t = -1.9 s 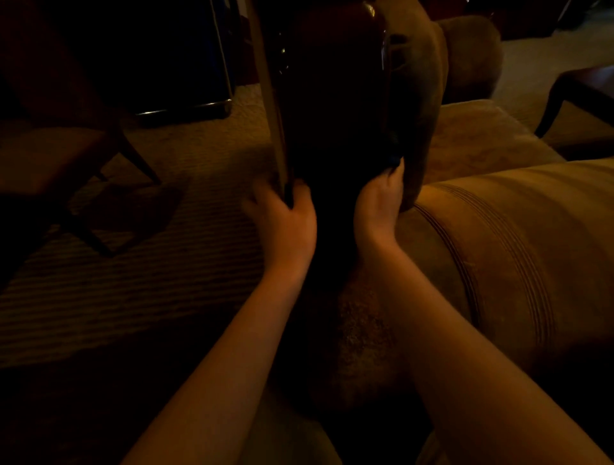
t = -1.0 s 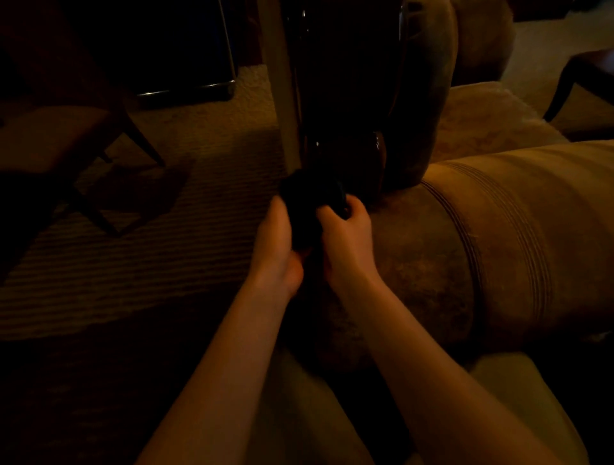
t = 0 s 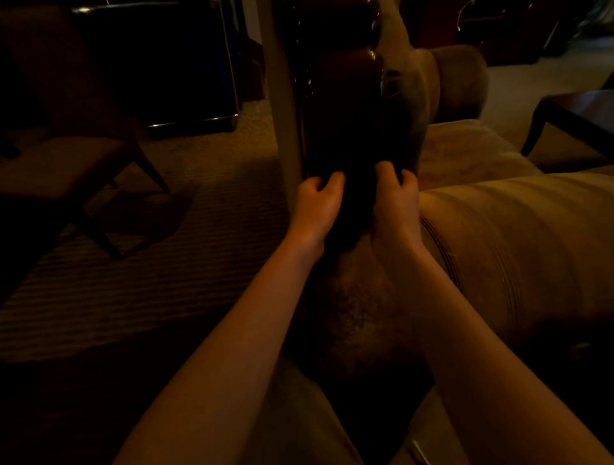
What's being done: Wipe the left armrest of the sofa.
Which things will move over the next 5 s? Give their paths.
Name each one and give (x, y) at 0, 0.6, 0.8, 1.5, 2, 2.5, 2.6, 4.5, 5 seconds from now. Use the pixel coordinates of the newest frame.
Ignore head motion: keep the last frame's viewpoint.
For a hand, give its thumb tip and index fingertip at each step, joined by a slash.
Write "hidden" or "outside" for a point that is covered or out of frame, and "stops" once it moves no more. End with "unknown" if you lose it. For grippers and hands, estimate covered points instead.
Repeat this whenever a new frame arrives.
black cleaning cloth: (357, 197) (381, 87) (372, 70) (347, 43) (366, 9) outside (323, 18) hidden hidden
left hand: (340, 172)/(343, 181) (347, 56)/(347, 40) outside outside/(284, 4) outside/(288, 6) (233, 16)/(241, 23) (223, 23)/(230, 25) unknown
right hand: (374, 166)/(376, 166) (384, 85)/(392, 70) (396, 42)/(393, 41) outside/(359, 11) outside (270, 25)/(275, 11) (266, 60)/(260, 48) unknown

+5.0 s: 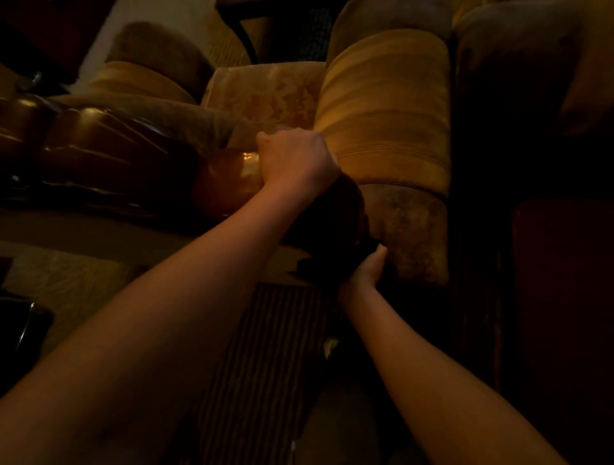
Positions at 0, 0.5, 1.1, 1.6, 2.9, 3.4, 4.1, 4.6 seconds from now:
black cleaning cloth: hidden (345, 261) (339, 228) (175, 174) (129, 168) (155, 161) (92, 111) (78, 129)
left hand: (332, 141)/(316, 149) (333, 147)/(319, 161) (269, 126)/(278, 117) (33, 46)/(57, 52) outside/(3, 48) outside/(9, 47) outside/(29, 59) outside/(30, 58)

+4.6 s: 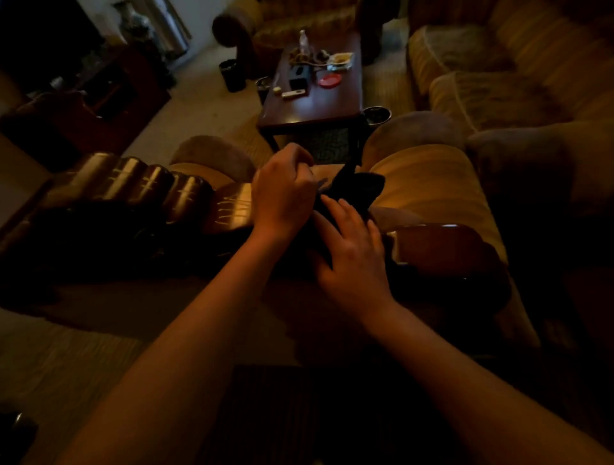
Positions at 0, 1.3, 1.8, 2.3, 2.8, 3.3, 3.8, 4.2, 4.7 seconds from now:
black cleaning cloth: (347, 211) (342, 250) (344, 256) (406, 263) (403, 264) (420, 271) (323, 270) (347, 259) (357, 249)
left hand: (302, 162)/(313, 165) (313, 167)/(325, 171) (330, 173)/(334, 180) (342, 180)/(333, 201) (343, 175)/(334, 200) (344, 177)/(332, 201) (307, 149)/(314, 162) (305, 141)/(312, 166) (287, 147)/(290, 167)
right hand: (310, 247)/(309, 206) (318, 254)/(351, 209) (308, 260)/(351, 207) (404, 282)/(421, 238) (390, 286)/(410, 240) (400, 257)/(437, 244) (307, 188)/(308, 216) (352, 184)/(346, 198) (310, 181)/(300, 185)

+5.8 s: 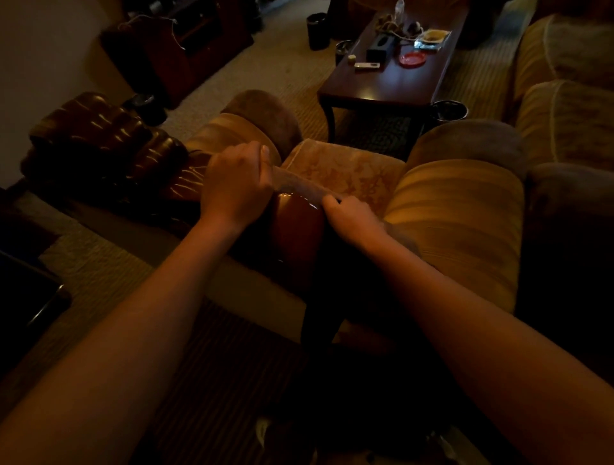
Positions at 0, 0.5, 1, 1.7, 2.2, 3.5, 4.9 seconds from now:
black cleaning cloth: (341, 268) (381, 297) (278, 211) (262, 229) (274, 215) (260, 238) (211, 233)
left hand: (265, 143)/(263, 164) (276, 156)/(271, 171) (204, 115)/(216, 107) (140, 132)/(156, 120) (139, 129)/(160, 127) (138, 131)/(161, 142) (166, 117)/(161, 129)
right hand: (327, 198)/(326, 211) (396, 230)/(402, 250) (238, 181)/(235, 155) (218, 147)/(229, 164) (195, 142)/(197, 157) (223, 145)/(242, 153) (188, 150)/(204, 150)

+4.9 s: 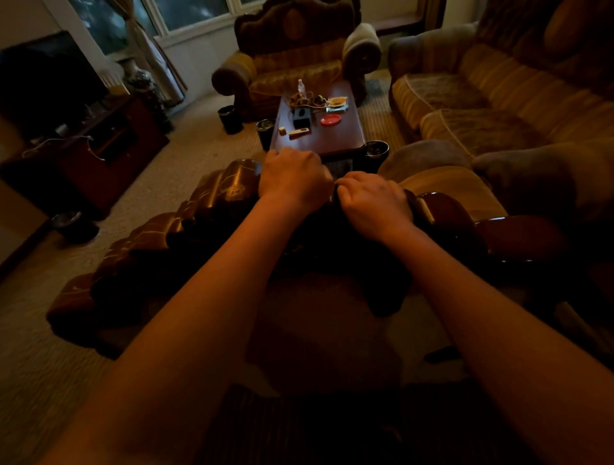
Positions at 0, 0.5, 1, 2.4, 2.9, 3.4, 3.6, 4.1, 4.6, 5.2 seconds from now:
black cleaning cloth: (374, 254) (395, 241) (375, 253) (359, 250) (378, 258) (397, 265) (360, 217) (383, 231) (332, 217) (311, 219)
left hand: (321, 161)/(312, 175) (332, 169)/(321, 174) (343, 175)/(337, 177) (368, 181)/(379, 168) unknown
right hand: (341, 185)/(335, 187) (336, 185)/(336, 193) (355, 176)/(359, 187) (370, 228)/(403, 219) unknown

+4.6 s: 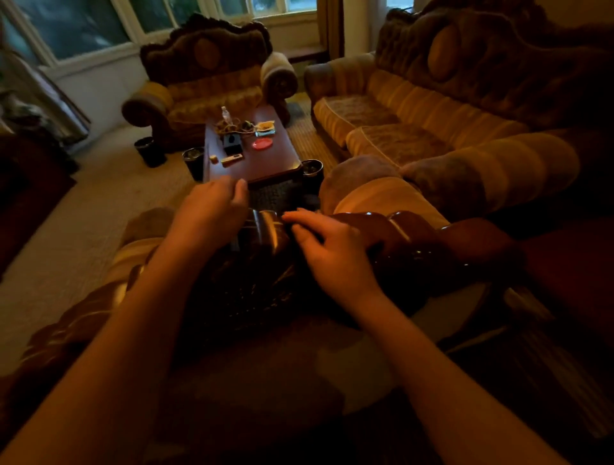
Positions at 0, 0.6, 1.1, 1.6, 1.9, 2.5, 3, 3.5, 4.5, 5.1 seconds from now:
black cleaning cloth: (321, 254) (302, 261) (301, 287) (293, 278) (273, 280) (247, 283) (219, 297) (206, 280) (171, 340) (109, 271)
left hand: (247, 179)/(245, 195) (223, 181)/(228, 190) unknown
right hand: (297, 225)/(284, 214) (258, 199)/(242, 209) (299, 230)/(294, 208) (256, 192)/(253, 214) (207, 202)/(198, 193) (184, 213)/(181, 213) (192, 207)/(203, 198) (173, 245)/(181, 229) (150, 244)/(167, 247) (139, 214)/(115, 209)

